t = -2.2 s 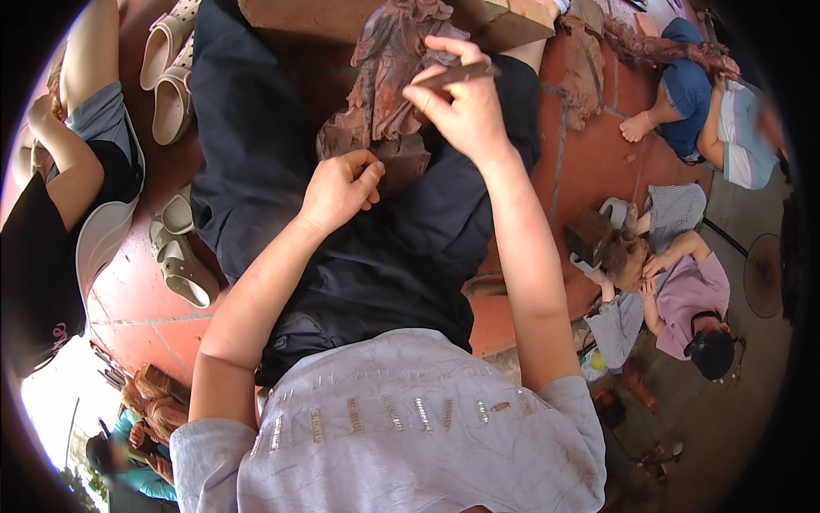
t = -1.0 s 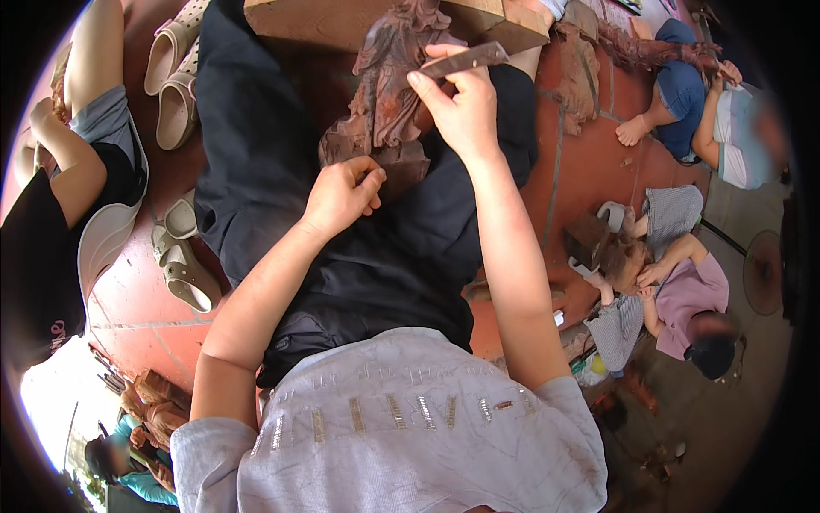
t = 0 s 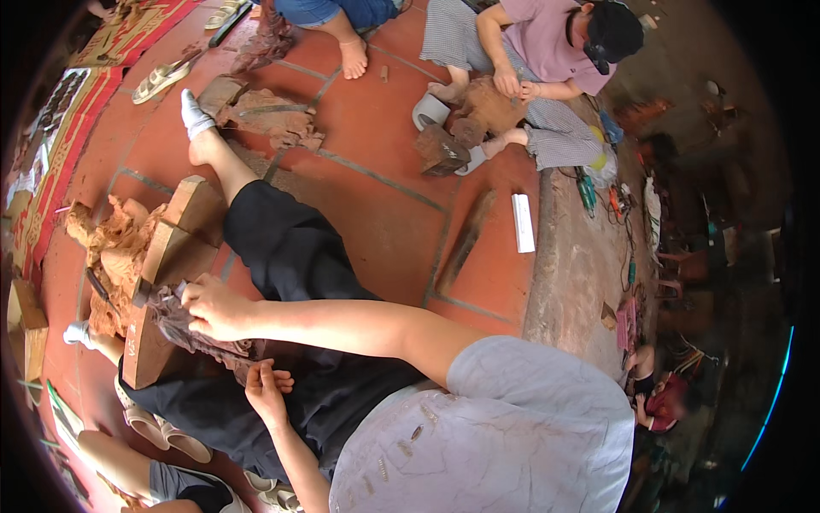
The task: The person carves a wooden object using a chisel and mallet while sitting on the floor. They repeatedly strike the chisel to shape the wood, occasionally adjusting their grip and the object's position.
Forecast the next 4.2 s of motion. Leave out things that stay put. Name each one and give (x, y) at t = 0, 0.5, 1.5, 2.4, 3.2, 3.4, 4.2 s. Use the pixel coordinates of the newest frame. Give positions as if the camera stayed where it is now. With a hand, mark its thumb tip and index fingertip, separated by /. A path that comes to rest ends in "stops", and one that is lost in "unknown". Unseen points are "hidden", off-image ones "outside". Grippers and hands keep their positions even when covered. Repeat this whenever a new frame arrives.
dark wooden statue: (211, 336) (216, 322) stops
flat metal carving blade: (200, 303) (198, 296) (195, 272) (212, 250) (198, 288) (208, 296) (217, 297)
right hand: (198, 332)/(200, 324) (205, 326)/(203, 313) (204, 315)/(202, 303) (204, 281)/(207, 274) (205, 319)/(203, 309) (213, 326)/(209, 315) (209, 320)/(210, 313)

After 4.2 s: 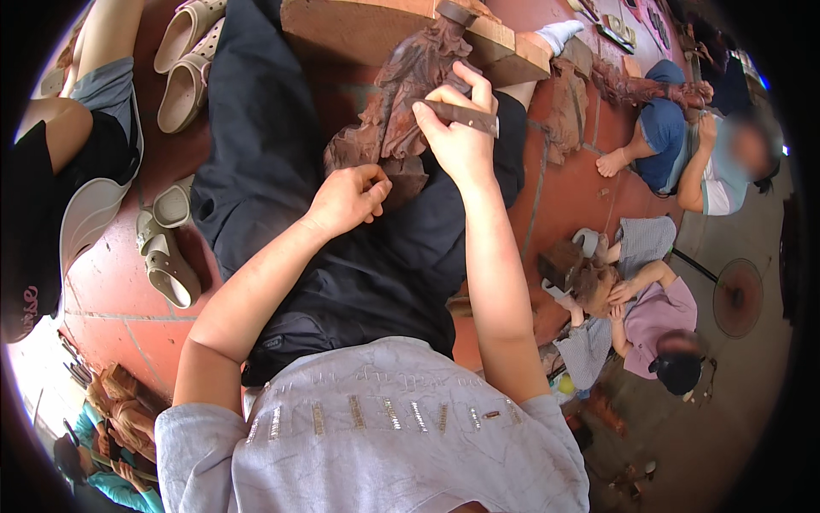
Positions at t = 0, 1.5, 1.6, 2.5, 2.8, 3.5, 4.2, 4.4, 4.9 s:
dark wooden statue: (398, 108) (397, 106) (398, 106) (398, 112) (401, 110) (402, 111) (413, 112) (415, 111) (412, 120)
flat metal carving blade: (459, 115) (467, 96) (473, 93) (450, 100) (476, 101) (486, 172) (444, 171) (439, 180) (459, 179)
left hand: (387, 185)/(384, 192) (386, 185)/(382, 191) (385, 185)/(382, 191) (387, 185)/(383, 192) (386, 185)/(382, 190) (367, 117)/(347, 99) (402, 117)/(367, 98) (403, 116)/(369, 99) (395, 116)/(378, 102)
right hand: (421, 106)/(430, 106) (422, 111)/(430, 105) (426, 106)/(435, 101) (414, 110)/(424, 105) (436, 96)/(444, 95) (478, 168)/(470, 158) (440, 165)/(428, 155) (438, 169)/(429, 162) (451, 173)/(433, 178)

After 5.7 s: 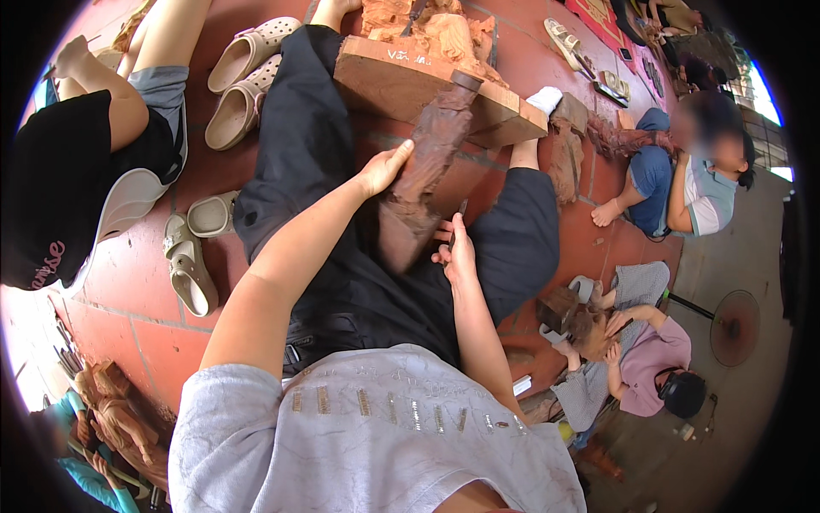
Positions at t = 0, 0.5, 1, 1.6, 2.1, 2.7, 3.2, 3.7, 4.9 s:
dark wooden statue: (427, 169) (401, 165) (394, 158) (404, 158) stops
flat metal carving blade: (459, 221) (448, 216) (438, 212) (467, 244) (478, 191) (473, 142) (462, 143) (461, 123) (455, 116)
left hand: (411, 144)/(409, 163) (388, 131)/(400, 149) (375, 129)/(392, 142) (377, 144)/(384, 146) (406, 199)/(378, 149) (416, 185)/(379, 140) stops
right hand: (459, 215)/(436, 225) (428, 213)/(414, 223) (432, 212)/(420, 216) (477, 230)/(453, 223) (449, 173)/(455, 176) (431, 145)/(436, 142) (428, 145)/(434, 139) (426, 138)/(434, 131) (423, 134)/(431, 129)

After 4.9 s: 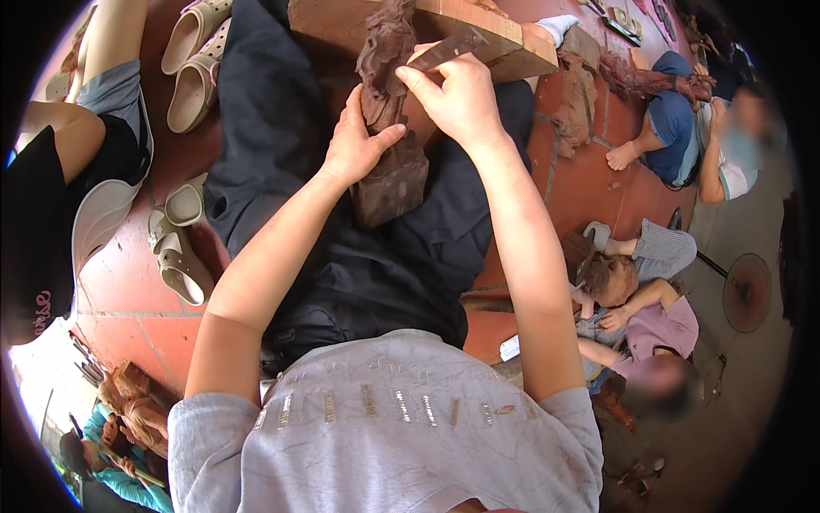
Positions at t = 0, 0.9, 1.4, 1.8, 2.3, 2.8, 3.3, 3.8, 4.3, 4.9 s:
flat metal carving blade: (443, 51) (448, 55) (459, 86) (437, 71) (427, 64) (429, 46) (447, 80) (460, 76) (465, 94) (471, 84)
right hand: (404, 77)/(414, 69) (404, 75)/(413, 63) (408, 86)/(419, 85) (400, 85)/(409, 74) (398, 82)/(408, 71) (401, 79)/(410, 66) (408, 85)/(415, 76) (409, 84)/(417, 76) (414, 92)/(420, 87) (416, 89)/(422, 85)

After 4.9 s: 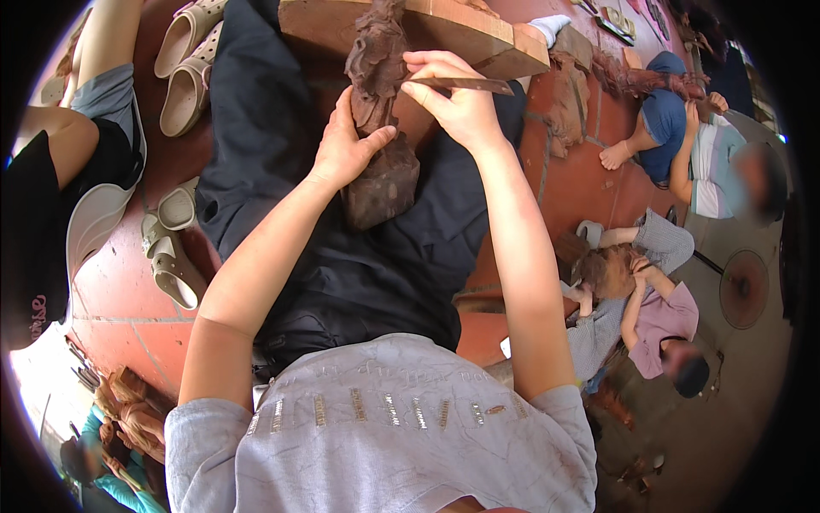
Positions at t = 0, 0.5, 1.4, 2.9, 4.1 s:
dark wooden statue: hidden (376, 106) (379, 105) (331, 96) (351, 103)
right hand: (406, 90)/(412, 86) (402, 86)/(410, 81) (404, 86)/(408, 80) (355, 79)/(367, 78) (374, 82)/(383, 82)

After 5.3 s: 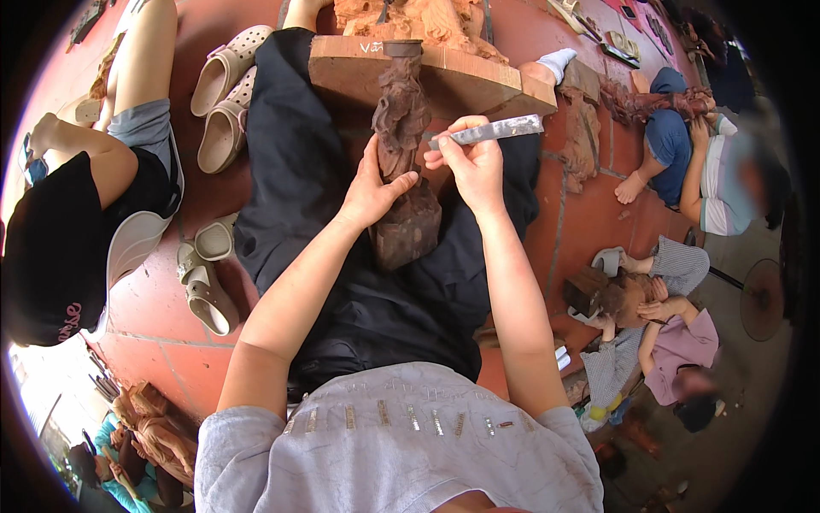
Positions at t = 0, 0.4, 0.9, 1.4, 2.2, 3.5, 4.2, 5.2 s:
flat metal carving blade: (487, 131) (483, 42) (458, 41) (479, 113) (444, 117) (424, 95) (425, 78) (419, 82)
right hand: (443, 134)/(447, 133) (433, 53)/(435, 48) (421, 59)/(430, 52) (417, 102)/(425, 101) (406, 130)/(401, 112) (396, 116)/(396, 105) (394, 110)/(394, 95) (391, 118)/(394, 104)

